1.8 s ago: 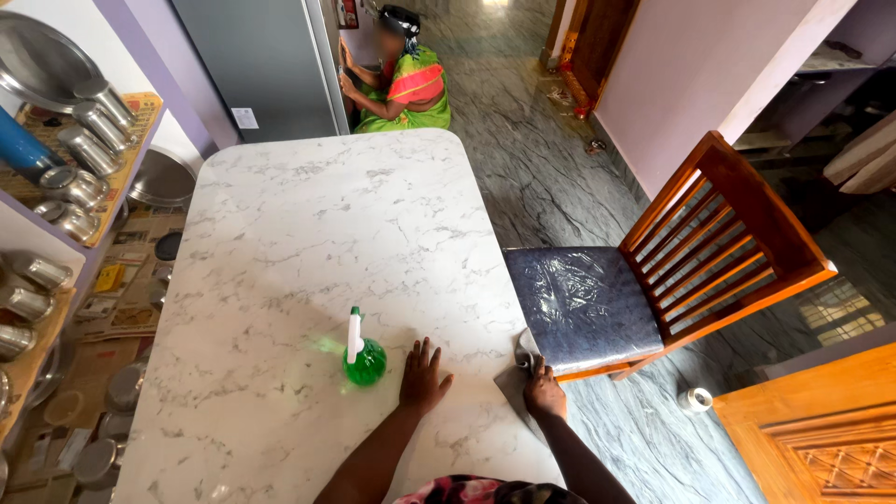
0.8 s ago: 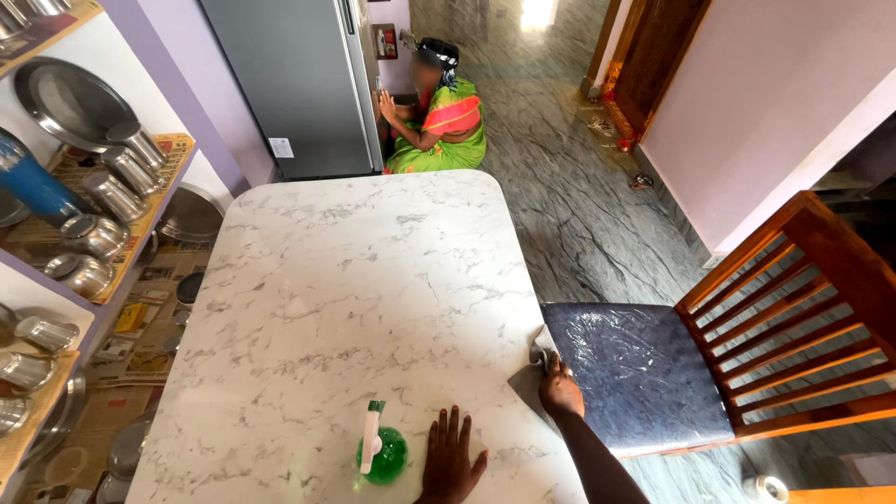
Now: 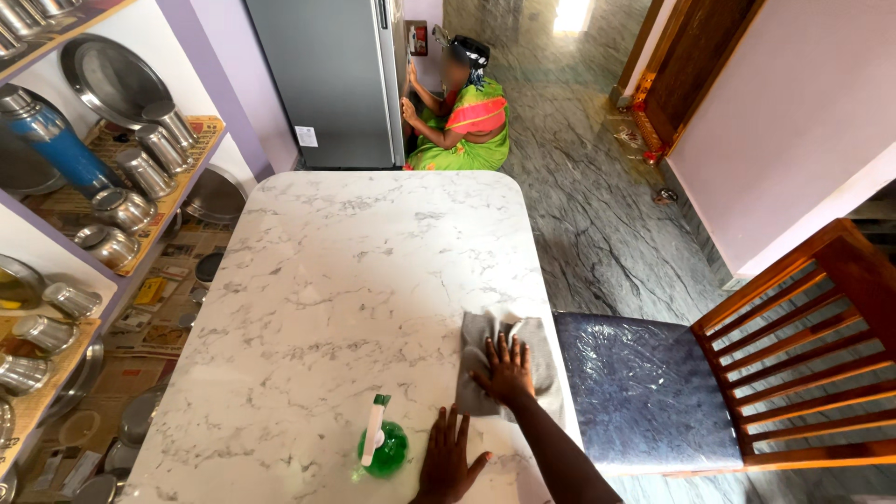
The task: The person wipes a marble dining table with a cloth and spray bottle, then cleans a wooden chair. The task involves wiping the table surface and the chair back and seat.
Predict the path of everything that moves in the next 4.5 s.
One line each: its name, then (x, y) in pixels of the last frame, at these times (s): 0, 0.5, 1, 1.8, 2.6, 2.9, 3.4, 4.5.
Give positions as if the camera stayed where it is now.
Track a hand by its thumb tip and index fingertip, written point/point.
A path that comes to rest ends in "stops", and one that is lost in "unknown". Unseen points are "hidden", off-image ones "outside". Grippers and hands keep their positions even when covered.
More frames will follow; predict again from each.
grey cleaning cloth: (505, 364) (522, 438) outside outside outside outside outside outside
left hand: (489, 454)/(463, 411) (491, 451)/(464, 408) (490, 454)/(468, 415) outside outside outside outside outside
right hand: (470, 372)/(490, 337) (491, 442)/(509, 409) outside outside outside outside outside outside

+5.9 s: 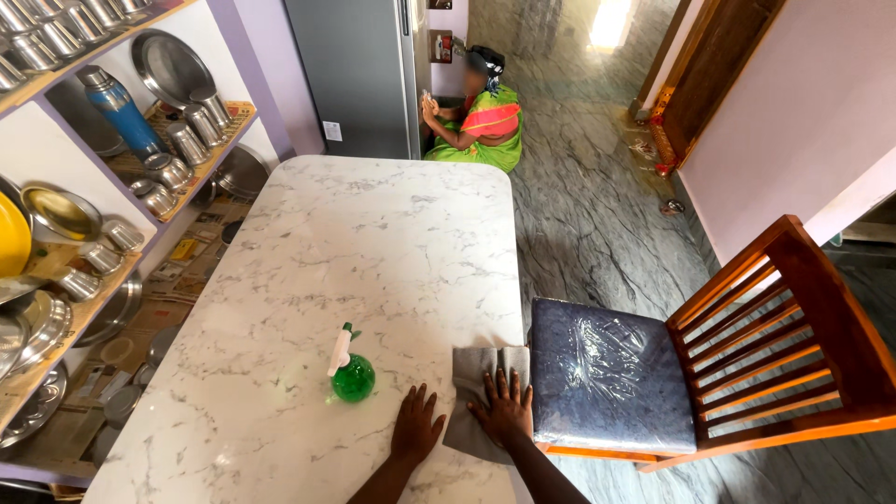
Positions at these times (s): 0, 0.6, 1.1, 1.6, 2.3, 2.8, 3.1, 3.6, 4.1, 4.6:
grey cleaning cloth: (489, 400) (490, 351) (489, 316) (493, 305) (454, 377) (515, 393) (519, 454) outside outside outside
left hand: (445, 414)/(434, 389) (447, 408)/(433, 381) (448, 410)/(434, 382) (449, 411)/(435, 384) (453, 413)/(424, 374) (453, 406)/(427, 379) (454, 407)/(429, 376) (413, 485)/(404, 442) outside/(353, 496) outside
right hand: (469, 405)/(488, 371) (473, 353)/(491, 326) (473, 316)/(495, 294) (480, 298)/(496, 283) (434, 385)/(437, 359) (512, 386)/(529, 363) (521, 452)/(540, 423) outside/(539, 493) outside/(423, 474) outside

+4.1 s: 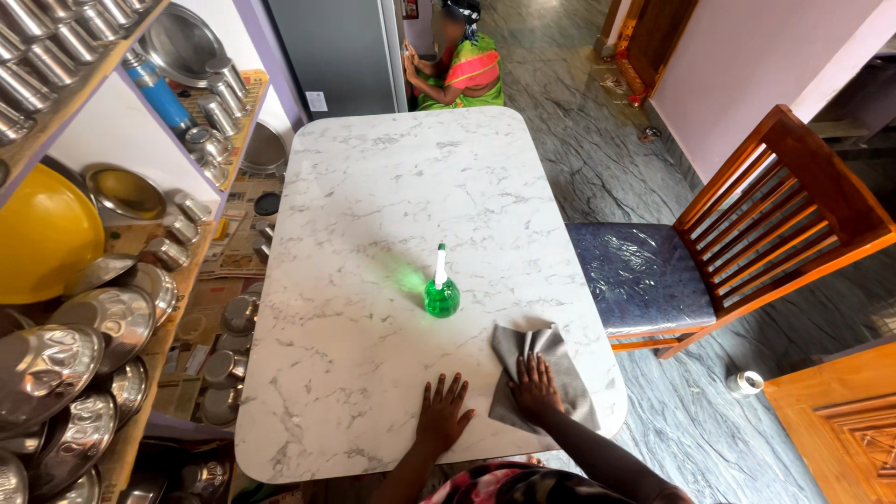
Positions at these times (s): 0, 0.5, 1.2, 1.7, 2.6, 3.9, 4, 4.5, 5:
grey cleaning cloth: (539, 378) (455, 405) (468, 414) (537, 406) (584, 379) (579, 349) (578, 347) (570, 324) (562, 303)
left hand: (475, 410)/(466, 377) (422, 429)/(411, 401) (415, 419)/(400, 405) (460, 404)/(437, 392) (528, 386)/(507, 371) (531, 379)/(517, 361) (527, 378)/(515, 361) (530, 355)/(521, 338) (527, 310)/(516, 288)
right hand: (506, 380)/(519, 350) (418, 438)/(426, 396) (454, 470)/(431, 423) (525, 460)/(507, 413) (589, 412)/(576, 379) (571, 362)/(573, 329) (569, 357)/(571, 324) (560, 336)/(567, 304) (554, 308)/(563, 283)

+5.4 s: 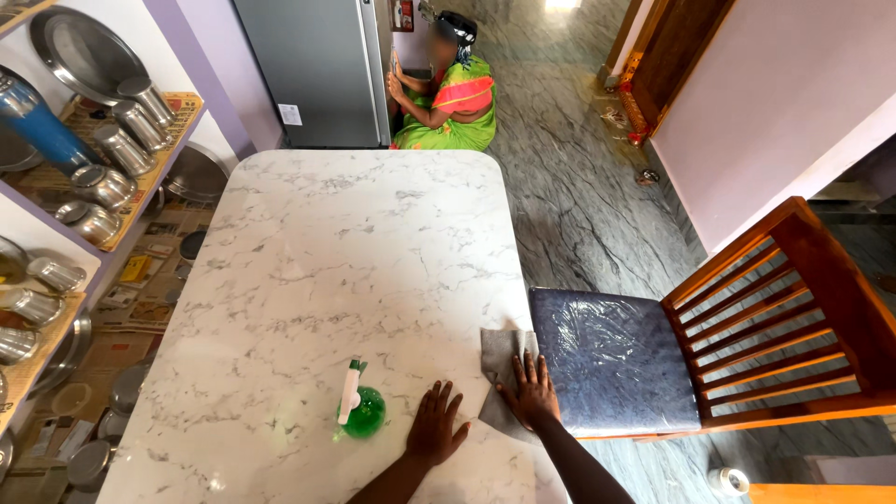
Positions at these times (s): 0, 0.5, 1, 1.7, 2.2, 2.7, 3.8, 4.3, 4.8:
grey cleaning cloth: (511, 381) (505, 333) (497, 298) (523, 368) (548, 483) outside (519, 339) (467, 306) (481, 349)
right hand: (498, 385)/(518, 354) (496, 332)/(517, 309) (493, 293)/(514, 279) (527, 350)/(538, 360) (554, 465)/(563, 474) outside (517, 326)/(539, 318) (433, 305)/(450, 283) (451, 358)/(461, 328)

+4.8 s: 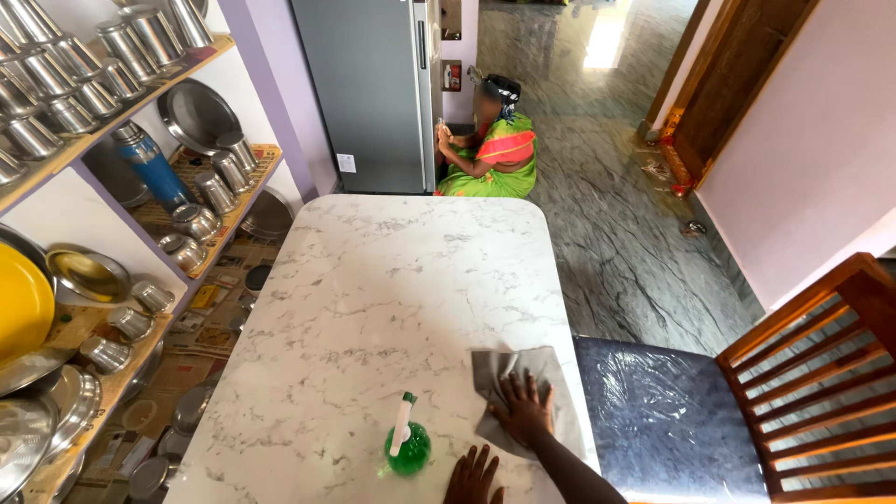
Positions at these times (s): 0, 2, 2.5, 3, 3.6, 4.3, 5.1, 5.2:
grey cleaning cloth: (522, 398) outside outside outside outside outside outside outside
right hand: (491, 405)/(502, 375) outside outside outside outside outside outside outside

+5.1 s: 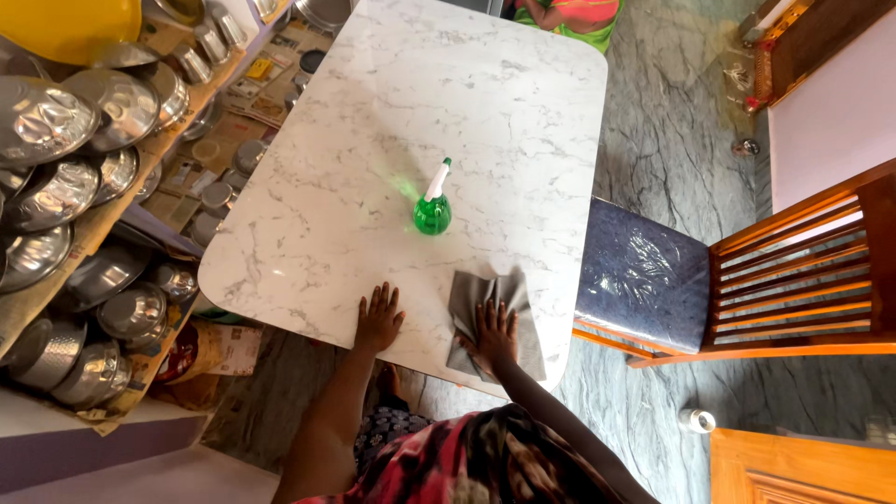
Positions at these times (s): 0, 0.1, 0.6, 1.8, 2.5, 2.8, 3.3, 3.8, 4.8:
grey cleaning cloth: (491, 323) (486, 336) (546, 337) (488, 326) (504, 329) (518, 338) (526, 335) (520, 366) (403, 325)
left hand: (407, 311)/(398, 282) (407, 312)/(398, 284) (406, 321)/(400, 290) (436, 364)/(438, 371) (478, 361)/(474, 360) (465, 351)/(467, 325) (462, 353)/(466, 323) (421, 359)/(439, 334) (410, 354)/(423, 318)
right hand: (460, 338)/(482, 305) (457, 353)/(474, 318) (520, 332)/(554, 316) (459, 301)/(497, 297) (471, 330)/(493, 308) (490, 344)/(510, 320) (508, 342)/(535, 324) (498, 348)/(536, 352) (437, 352)/(473, 346)

